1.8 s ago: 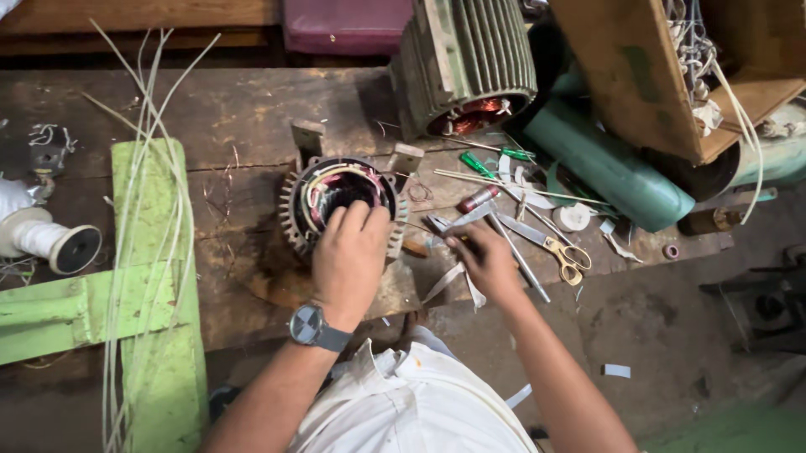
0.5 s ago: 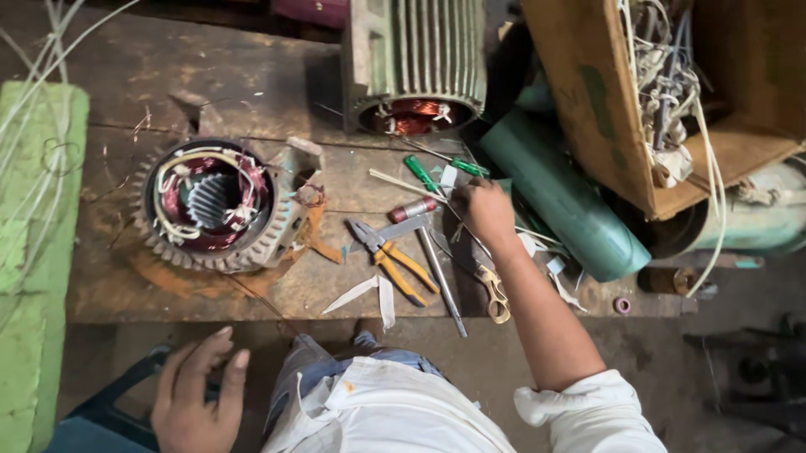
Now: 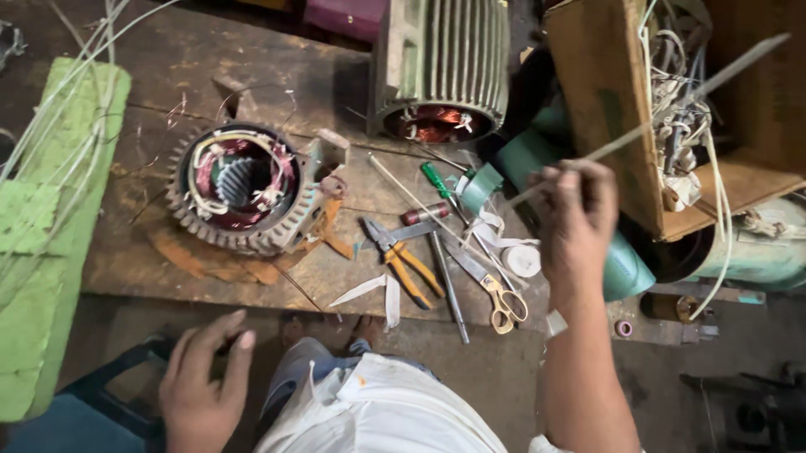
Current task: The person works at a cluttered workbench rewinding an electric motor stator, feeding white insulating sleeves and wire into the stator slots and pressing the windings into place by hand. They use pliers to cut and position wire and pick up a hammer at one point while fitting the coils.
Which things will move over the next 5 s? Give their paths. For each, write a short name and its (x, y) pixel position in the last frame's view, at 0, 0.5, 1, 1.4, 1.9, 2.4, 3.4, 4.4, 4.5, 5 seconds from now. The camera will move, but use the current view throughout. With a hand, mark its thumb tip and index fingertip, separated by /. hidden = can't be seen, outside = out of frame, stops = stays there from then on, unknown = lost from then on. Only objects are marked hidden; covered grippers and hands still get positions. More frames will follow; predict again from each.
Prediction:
short white insulating sleeve: (642, 128) (355, 265) (358, 336) (381, 350) (330, 310) (286, 264) (464, 229) (491, 197) (493, 198) (509, 225)
brass-handled scissors: (489, 284) (489, 284) (489, 284) (489, 284) (489, 284) (497, 290) (446, 298) (496, 310) (516, 316) (474, 305)
straight cream insulating sleeve: (426, 211) (426, 211) (426, 211) (426, 211) (426, 211) (426, 211) (437, 219) (464, 240) (471, 231) (445, 246)
left hand: (247, 337)/(235, 317) (266, 326)/(266, 310) (243, 276)/(258, 247) (284, 266)/(299, 258) (317, 318)/(330, 296) (429, 291)/(430, 275) (432, 242)/(426, 237) (438, 226)/(433, 221) (438, 228)/(431, 224) (453, 242)/(448, 235)
right hand: (567, 176)/(569, 170) (420, 318)/(418, 299) (334, 301)/(321, 280) (362, 325)/(358, 304) (387, 358)/(404, 339) (517, 317)/(508, 310) (450, 319)/(447, 334) (506, 309)/(483, 328) (528, 314)/(503, 326) (475, 332)/(467, 338)

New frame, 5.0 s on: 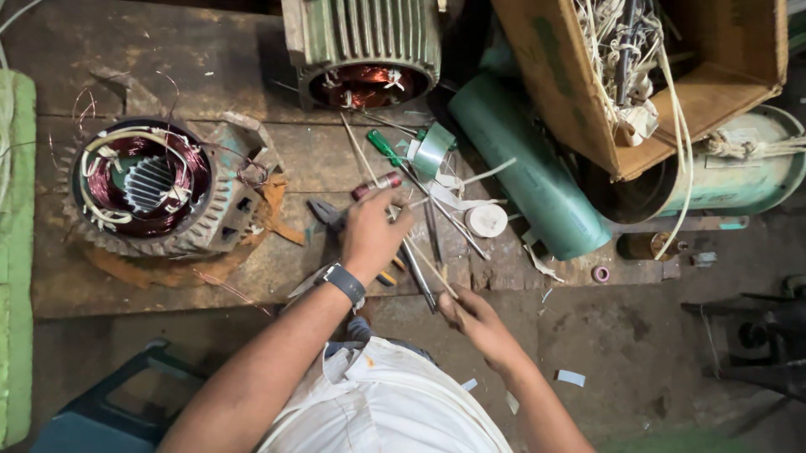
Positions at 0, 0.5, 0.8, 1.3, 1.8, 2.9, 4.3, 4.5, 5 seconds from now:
short white insulating sleeve: (460, 185) (446, 198) (466, 188) (502, 172) (398, 221) (486, 213) (412, 269) (523, 233) (630, 406)
brass-handled scissors: (443, 271) (463, 248) (449, 219) stops
yellow-handled pliers: (365, 249) (365, 249) (365, 249) (365, 249) (365, 249) (434, 269) (439, 236) stops
straight cream insulating sleeve: (397, 216) (385, 185) (367, 184) stops
left hand: (408, 211)/(403, 204) (421, 208)/(415, 197) (457, 316)/(470, 317) (169, 266)/(165, 235) (159, 287)/(185, 262) (407, 261)/(410, 246) outside (168, 281)/(159, 244) (358, 347)/(391, 320)
right hand: (444, 299)/(438, 306) (455, 269)/(466, 265) (491, 264)/(481, 260) (477, 240)/(456, 251) (408, 250)/(408, 220) (433, 314)/(438, 286) (404, 281)/(385, 300) (438, 279)/(425, 278) (492, 349)/(507, 346)

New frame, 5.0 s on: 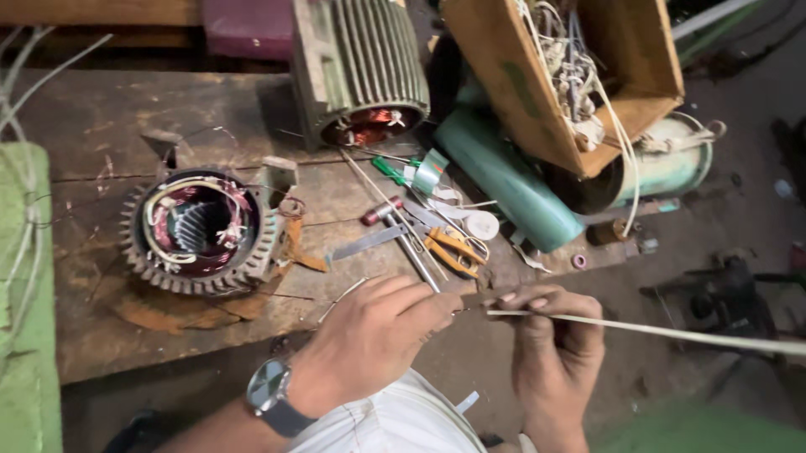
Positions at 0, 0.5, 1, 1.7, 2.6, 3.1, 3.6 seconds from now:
short white insulating sleeve: hidden hidden hidden (330, 257) outside outside (226, 325)
left hand: (423, 334)/(452, 304) (418, 347)/(453, 324) (395, 343)/(409, 290) (244, 301)/(260, 268) (317, 352)/(331, 358) (273, 306)/(281, 291) (169, 340)/(161, 328)
right hand: (531, 314)/(541, 310) (511, 327)/(528, 316) (453, 329)/(473, 317) (304, 299)/(308, 290) (483, 372)/(475, 350) (514, 288)/(499, 293) (414, 356)/(412, 348)

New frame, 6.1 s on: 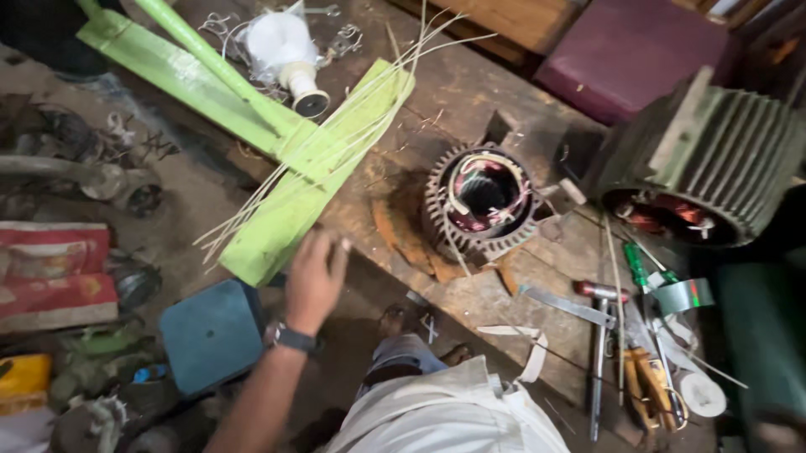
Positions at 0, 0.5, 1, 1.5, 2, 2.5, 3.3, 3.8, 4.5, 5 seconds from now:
short white insulating sleeve: (461, 262) (461, 262) (461, 262) (461, 262) (460, 275) (494, 295) (528, 280) (486, 289) stops
long white insulating sleeve: hidden (322, 197) (423, 200) hidden hidden hidden hidden outside (733, 292) (771, 293)
brass-handled scissors: (645, 352) (645, 352) (645, 352) (645, 352) (645, 352) (645, 352) (645, 352) (645, 352) (660, 386) (627, 441)
left hand: (350, 242)/(343, 235) (325, 206)/(318, 197) (383, 330)/(394, 323) (401, 287)/(403, 275) (466, 288)/(491, 265) (471, 307)/(494, 295) (539, 396)/(572, 401) (688, 318)/(684, 310) (574, 340)/(565, 341) (589, 343)/(580, 336)
right hand: (701, 387)/(721, 366) (487, 359)/(491, 342) (433, 288)/(430, 274) (534, 400)/(550, 382) (498, 324)/(506, 295) (530, 378)/(542, 358) (565, 428)/(586, 415) (618, 451)/(638, 434) (648, 430)/(667, 415) outside

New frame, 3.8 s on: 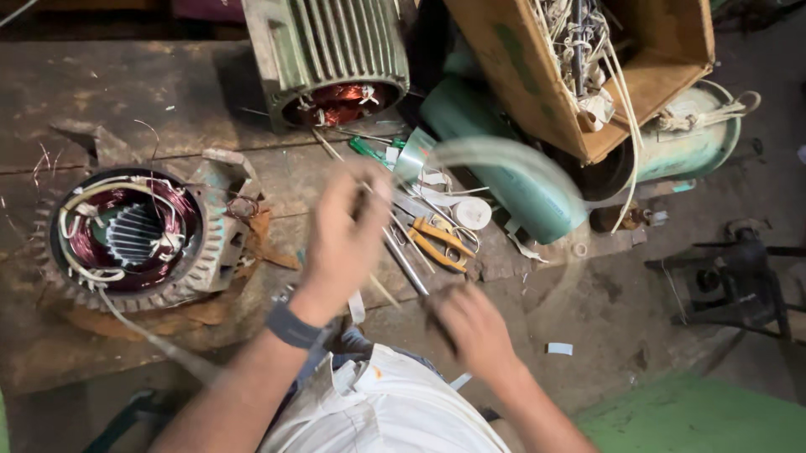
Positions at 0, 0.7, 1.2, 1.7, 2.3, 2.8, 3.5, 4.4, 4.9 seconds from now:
long white insulating sleeve: (516, 157) (428, 122) (445, 106) (418, 105) (401, 158) (513, 174) (572, 302) (506, 264) (362, 217)
brass-handled scissors: (431, 218) (443, 228) (449, 289) (425, 311) (425, 241) stops
left hand: (381, 195)/(379, 187) (364, 253)/(364, 257) (374, 247)/(369, 244) (354, 251)/(348, 250) (362, 282)/(358, 276) (384, 428)/(405, 409) (375, 363)/(376, 341) (253, 379)/(249, 345) (198, 332)/(208, 300)
right hand: (440, 310)/(440, 289) (461, 262)/(464, 240) (449, 321)/(451, 316) (427, 334)/(438, 341) (441, 265)/(445, 255) (474, 268)/(452, 270) (449, 322)/(460, 299) (376, 346)/(385, 330) (240, 315)/(254, 310)

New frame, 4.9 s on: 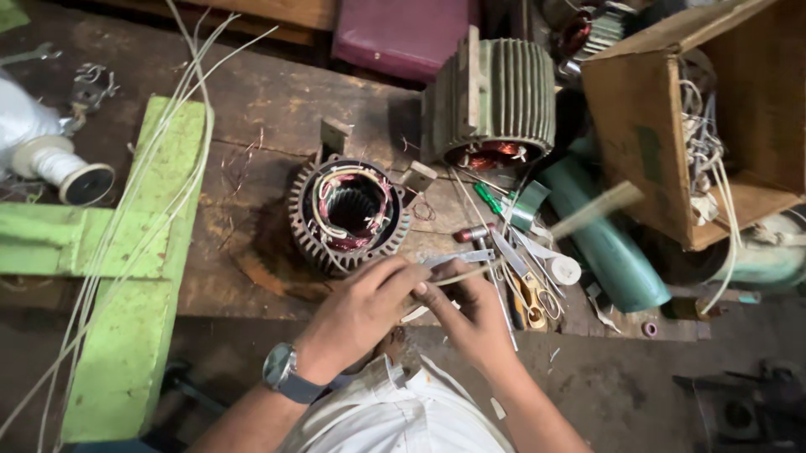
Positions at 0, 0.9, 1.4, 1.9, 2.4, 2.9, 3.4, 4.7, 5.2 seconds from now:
long white insulating sleeve: (535, 243) (401, 336) (317, 274) (313, 272) (313, 272) (292, 288) (294, 281) (418, 247) (418, 247)
left hand: (396, 297)/(418, 273) (372, 300)/(388, 291) (422, 359)/(414, 347) (375, 280)/(361, 288) (369, 270)/(361, 278) (377, 243)/(366, 241) (365, 244)/(371, 230) (353, 255)/(377, 231) (388, 222)/(367, 203)
right hand: (421, 294)/(429, 294) outside (524, 366)/(514, 355) (423, 270)/(426, 256) (458, 288)/(456, 277) (426, 264)/(424, 250) (392, 249)/(397, 239) (464, 305)/(463, 298) (468, 306)/(466, 297)

